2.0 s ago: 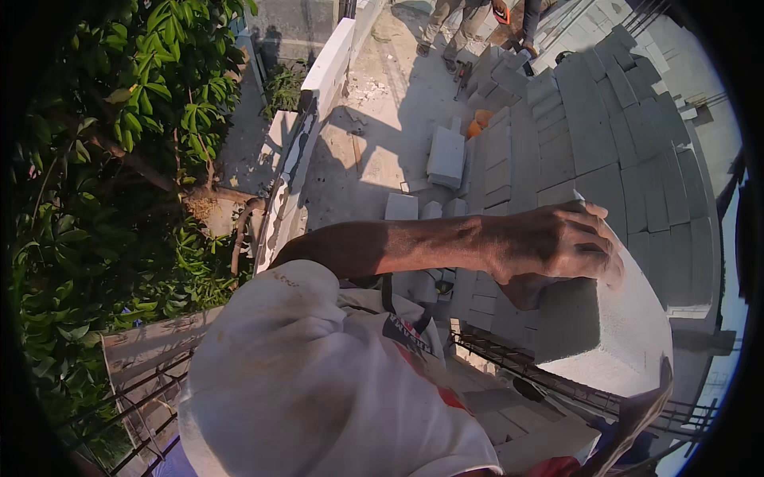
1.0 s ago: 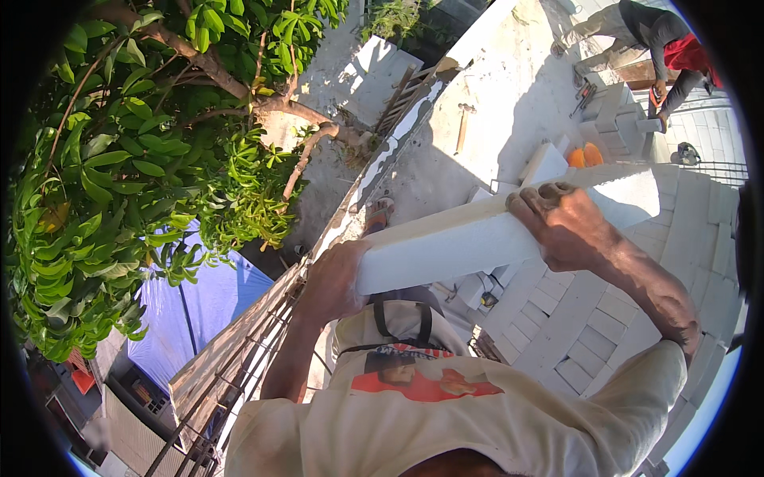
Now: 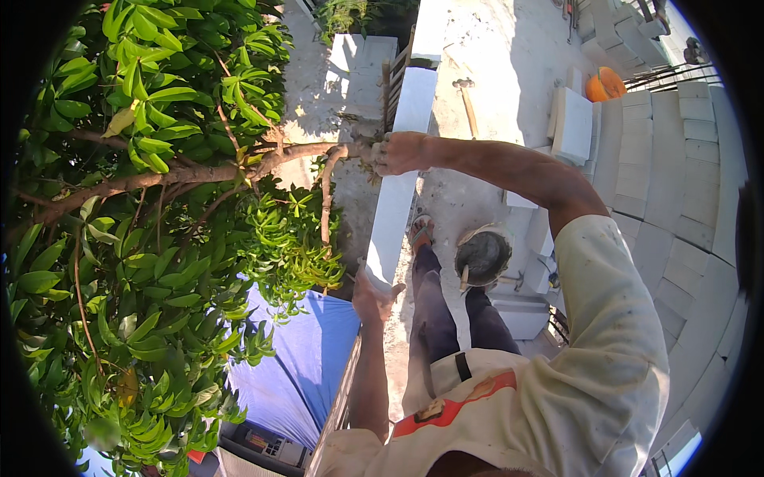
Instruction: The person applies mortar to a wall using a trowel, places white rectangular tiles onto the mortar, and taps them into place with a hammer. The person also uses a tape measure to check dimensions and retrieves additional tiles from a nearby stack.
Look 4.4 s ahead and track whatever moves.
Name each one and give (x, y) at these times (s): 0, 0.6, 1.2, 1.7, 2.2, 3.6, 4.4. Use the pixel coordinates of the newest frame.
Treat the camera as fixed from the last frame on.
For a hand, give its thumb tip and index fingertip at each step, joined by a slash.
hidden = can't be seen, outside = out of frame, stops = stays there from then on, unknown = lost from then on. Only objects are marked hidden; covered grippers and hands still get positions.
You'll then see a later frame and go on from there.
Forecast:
left hand: (403, 288)/(362, 263) (407, 269)/(371, 242) (406, 270)/(370, 244) (406, 268)/(369, 243) (406, 268)/(369, 244) (443, 334)/(436, 303) (440, 325)/(429, 309)
right hand: (407, 161)/(387, 164) (407, 148)/(389, 151) (415, 142)/(386, 142) (414, 142)/(387, 143) (408, 140)/(385, 143) (495, 335)/(501, 346) (489, 274)/(487, 277)

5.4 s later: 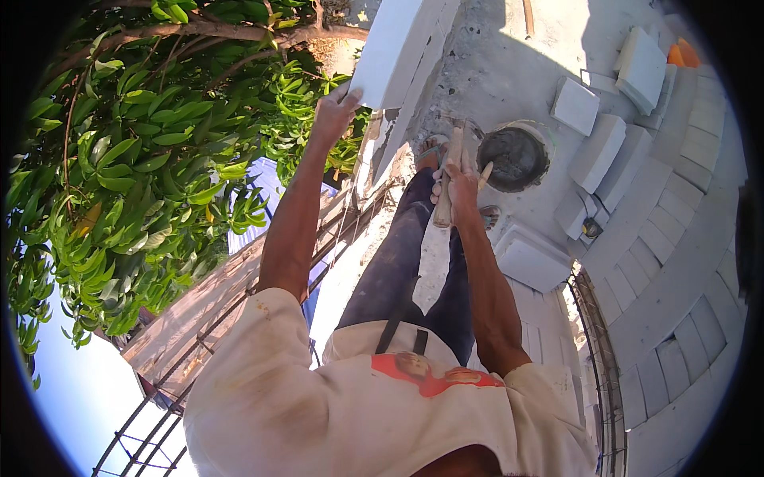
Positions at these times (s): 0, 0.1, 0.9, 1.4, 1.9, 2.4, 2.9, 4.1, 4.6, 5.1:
long white block: (400, 42) (398, 43) (397, 42) (401, 39) (395, 38) (393, 41) (397, 18) (407, 5) (414, 3) outside
claw hammer with wooden handle: (451, 167) (433, 155) (450, 121) (434, 89) (451, 106) (411, 163) (397, 153) (494, 22) outside outside
left hand: (360, 91)/(359, 87) (359, 91)/(361, 85) (368, 92)/(364, 85) (369, 95)/(366, 91) (368, 93)/(364, 88) (365, 94)/(363, 84) (363, 99)/(362, 94) (404, 20)/outside (428, 30)/(396, 4) (421, 32)/outside
right hand: (449, 162)/(451, 150) (431, 144)/(429, 139) (435, 140)/(451, 114) (452, 119)/(424, 79) (448, 144)/(464, 110) (423, 173)/(424, 157) (414, 176)/(422, 155) (480, 25)/(502, 13) outside outside

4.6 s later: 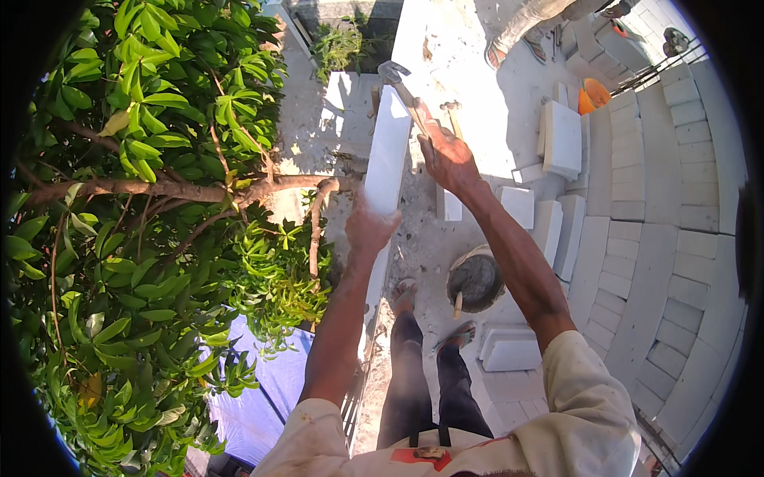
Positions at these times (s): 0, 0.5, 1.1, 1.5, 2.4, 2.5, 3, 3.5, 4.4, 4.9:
long white block: (383, 185) (384, 177) (389, 174) (385, 198) (388, 172) (389, 175) (383, 189) (368, 274) stops
claw hammer with wooden handle: (417, 113) (424, 107) (439, 91) (382, 69) (454, 113) (448, 109) (434, 129) (515, 353) (518, 333) (521, 312)
left hand: (399, 209)/(366, 186) (394, 214)/(360, 178) (395, 213)/(361, 182) (403, 211)/(367, 182) (394, 202)/(364, 184) (393, 202)/(363, 184) (391, 199)/(363, 181) (407, 240)/(380, 219) (432, 423)/(406, 409) (429, 397)/(409, 388)
right hand: (420, 138)/(421, 105) (434, 133)/(432, 97) (427, 101)/(426, 71) (383, 67)/(382, 69) (435, 140)/(439, 139) (430, 134)/(435, 129) (431, 154)/(440, 153) (507, 367)/(509, 368) (521, 351)/(525, 338) (453, 294)/(462, 296)

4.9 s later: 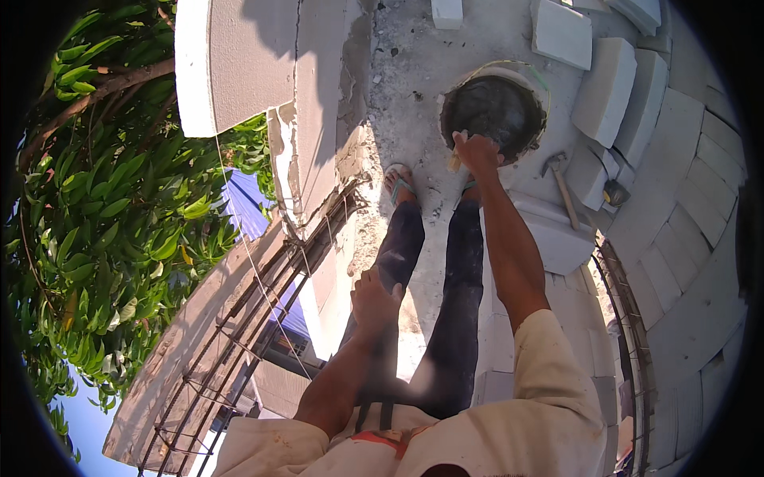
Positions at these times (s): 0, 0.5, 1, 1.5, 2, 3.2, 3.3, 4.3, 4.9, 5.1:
short white block: (446, 12) (446, 12) (446, 12) (446, 12) (446, 12) (446, 12) (446, 12) (459, 19) (426, 335) (298, 384)
mortar trowel with wooden handle: (466, 134) (485, 150) (311, 145) (256, 115) (289, 91) (496, 159) (496, 158) (497, 167) stops
left hand: (400, 288)/(374, 269) (394, 284)/(377, 271) (397, 284)/(380, 273) (399, 284)/(382, 274) (396, 284)/(380, 274) (398, 264)/(387, 254) (397, 261)/(386, 251) (396, 218)/(383, 206) (276, 255)/(350, 192) (227, 310)/(252, 234)
right hand: (460, 136)/(475, 143) (496, 187)/(509, 186) (376, 157)/(384, 136) (337, 107)/(351, 81) (354, 72)/(359, 50) (511, 193)/(527, 180) (509, 193)/(524, 179) (502, 65)/(515, 51) (525, 423)/(585, 406) (500, 462)/(562, 441)

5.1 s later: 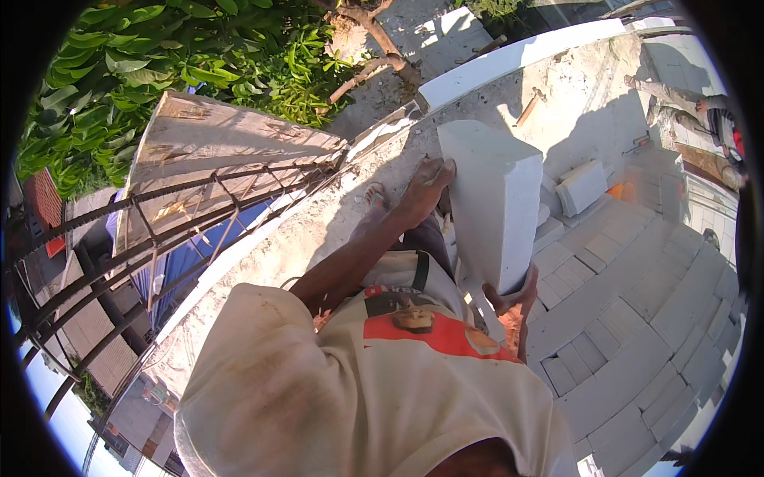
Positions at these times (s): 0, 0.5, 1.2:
short white block: (492, 200) (473, 241) (405, 86)
left hand: (452, 169)/(444, 156) (450, 253)/(473, 204) (385, 129)/(360, 87)
right hand: (490, 287)/(520, 258) (501, 261)/(493, 213) (494, 237)/(510, 218)

